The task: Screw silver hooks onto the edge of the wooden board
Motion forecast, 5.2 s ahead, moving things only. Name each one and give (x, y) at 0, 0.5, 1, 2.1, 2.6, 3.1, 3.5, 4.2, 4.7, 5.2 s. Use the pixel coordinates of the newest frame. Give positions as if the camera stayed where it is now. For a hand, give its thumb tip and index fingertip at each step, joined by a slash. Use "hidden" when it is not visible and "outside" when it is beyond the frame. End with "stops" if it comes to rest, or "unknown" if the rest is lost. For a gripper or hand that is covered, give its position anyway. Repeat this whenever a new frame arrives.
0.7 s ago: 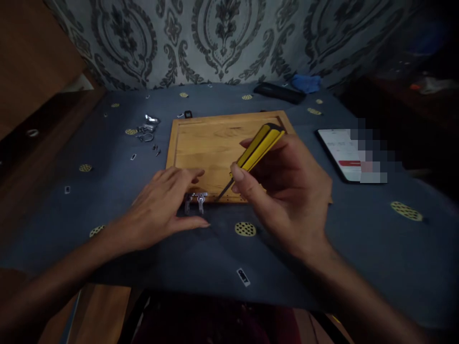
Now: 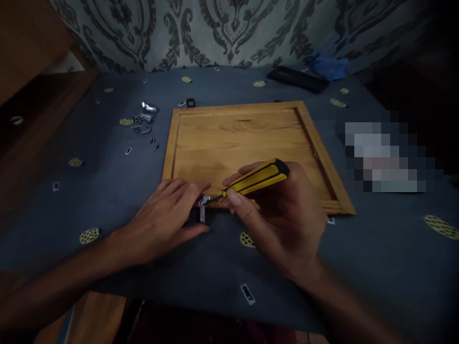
yellow and black screwdriver: (247, 182) (230, 188) (209, 190) (228, 209) (231, 210) (255, 195) (233, 181) (135, 167) (152, 187) (177, 235)
left hand: (202, 220)/(209, 193) (206, 221)/(209, 197) (206, 222)/(211, 191) (205, 218)/(210, 192) (206, 219)/(209, 191) (205, 221)/(208, 190) (189, 188)/(196, 178) (148, 178)/(146, 180) (154, 190)/(142, 198) (179, 219)/(181, 214)
right hand: (226, 192)/(243, 177) (210, 202)/(216, 192) (210, 199)/(193, 161) (230, 231)/(213, 200) (234, 227)/(215, 198) (258, 196)/(255, 177) (219, 183)/(225, 161) (110, 172)/(120, 149) (183, 231)/(188, 187) (191, 229)/(187, 194)

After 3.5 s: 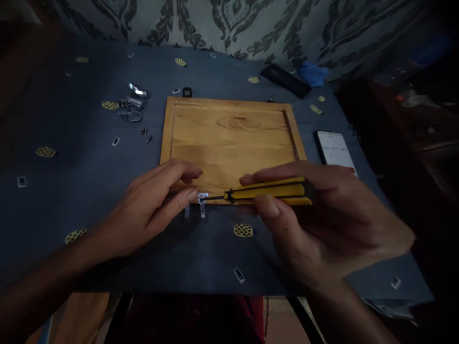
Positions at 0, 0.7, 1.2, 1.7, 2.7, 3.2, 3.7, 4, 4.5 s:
yellow and black screwdriver: (256, 194) (167, 184) (160, 191) (178, 232) (97, 187) hidden (248, 172) (279, 178) (230, 182)
left hand: (197, 191)/(201, 179) (174, 192)/(169, 192) (162, 194)/(149, 202) (179, 217)/(181, 212) (152, 184)/(146, 200) unknown
right hand: (239, 193)/(250, 175) (153, 198)/(158, 168) (189, 230)/(190, 186) (191, 225)/(188, 192) (194, 232)/(194, 190) (212, 209)/(207, 187) (216, 192)/(220, 188) (248, 181)/(251, 167) (214, 190)/(212, 177)

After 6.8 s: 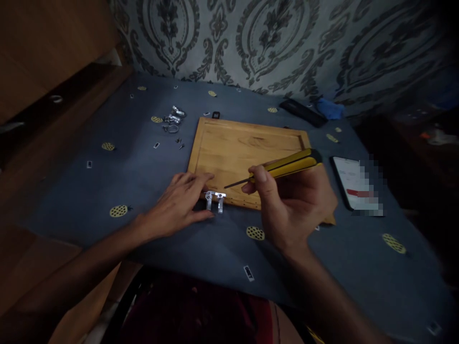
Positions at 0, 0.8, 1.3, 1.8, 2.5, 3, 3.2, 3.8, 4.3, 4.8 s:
yellow and black screwdriver: (273, 170) (245, 177) (261, 178) (274, 176) (253, 168) (249, 169) (250, 169) (251, 173) (250, 172) (244, 174)
left hand: (211, 212)/(214, 178) (210, 214)/(215, 180) (234, 182)/(238, 162) (283, 183)/(294, 173) (252, 168)/(267, 156) (250, 169)/(259, 158) (251, 168)/(261, 157) (248, 172)/(267, 159) (246, 170)/(274, 156) (248, 172)/(266, 152)
right hand: (249, 167)/(262, 172) (231, 176)/(239, 179) (243, 180)/(253, 186) (249, 183)/(255, 190) (221, 217)/(221, 177) (224, 212)/(218, 183) (220, 217)/(217, 186) (214, 215)/(216, 185) (216, 213)/(217, 184) (217, 213)/(216, 179)

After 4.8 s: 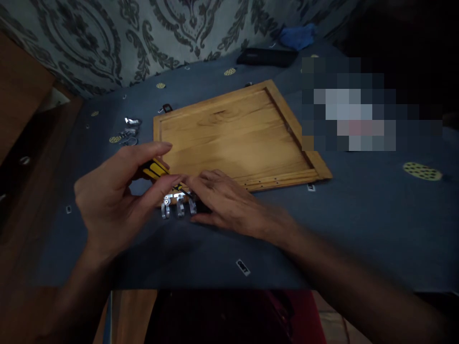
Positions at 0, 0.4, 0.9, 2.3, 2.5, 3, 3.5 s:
yellow and black screwdriver: (165, 178) (165, 177) hidden (212, 151) (212, 150) (212, 151) (216, 149)
left hand: (175, 172)/(174, 145) (174, 171)/(168, 154) unknown
right hand: (191, 216)/(174, 183) (191, 216)/(172, 181) (194, 223)/(178, 174) (205, 169)/(209, 175) (204, 169)/(209, 176) (204, 170)/(210, 176) (204, 170)/(207, 173)

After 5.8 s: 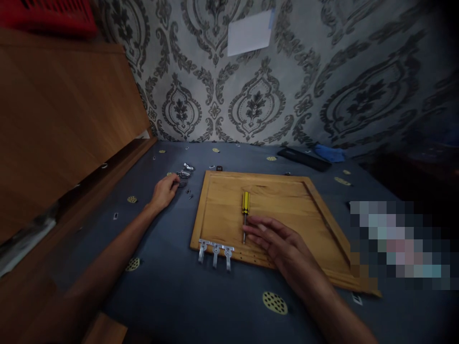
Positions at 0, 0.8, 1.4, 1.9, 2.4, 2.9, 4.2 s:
silver metal hook: (180, 182) (184, 182) (231, 216) (233, 228) (238, 229) (243, 224) (253, 254)
left hand: (183, 184)/(180, 178) (191, 182)/(189, 182) (234, 220)/(230, 222) (237, 230)/(231, 238) (243, 232)/(235, 236) (230, 217)/(226, 216) (227, 224)/(233, 224)
right hand: (256, 222)/(250, 219) (250, 227)/(247, 225) (236, 246)/(227, 221) (236, 239)/(228, 231) (243, 236)/(236, 234) (244, 234)/(246, 240) (245, 262)/(251, 264)

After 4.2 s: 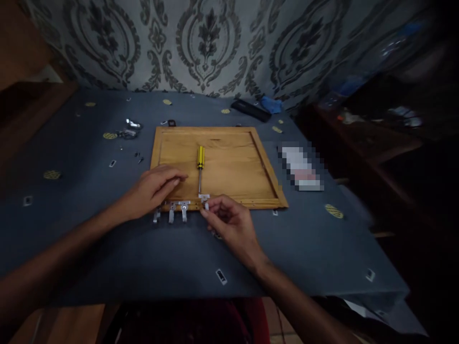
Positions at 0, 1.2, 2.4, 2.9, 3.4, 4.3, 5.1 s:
silver metal hook: (205, 201) (198, 206) (197, 214) (198, 211) stops
left hand: (179, 180)/(186, 179) (196, 226)/(204, 199) (193, 225)/(204, 195) (195, 221)/(204, 193) (195, 220)/(202, 193) (192, 221)/(200, 193) (191, 220)/(200, 192)
right hand: (198, 210)/(204, 209) (192, 216)/(195, 210) (197, 211)/(189, 203) (207, 210)/(201, 202) (200, 217)/(195, 204) (200, 210)/(193, 205) (200, 209)/(195, 203)

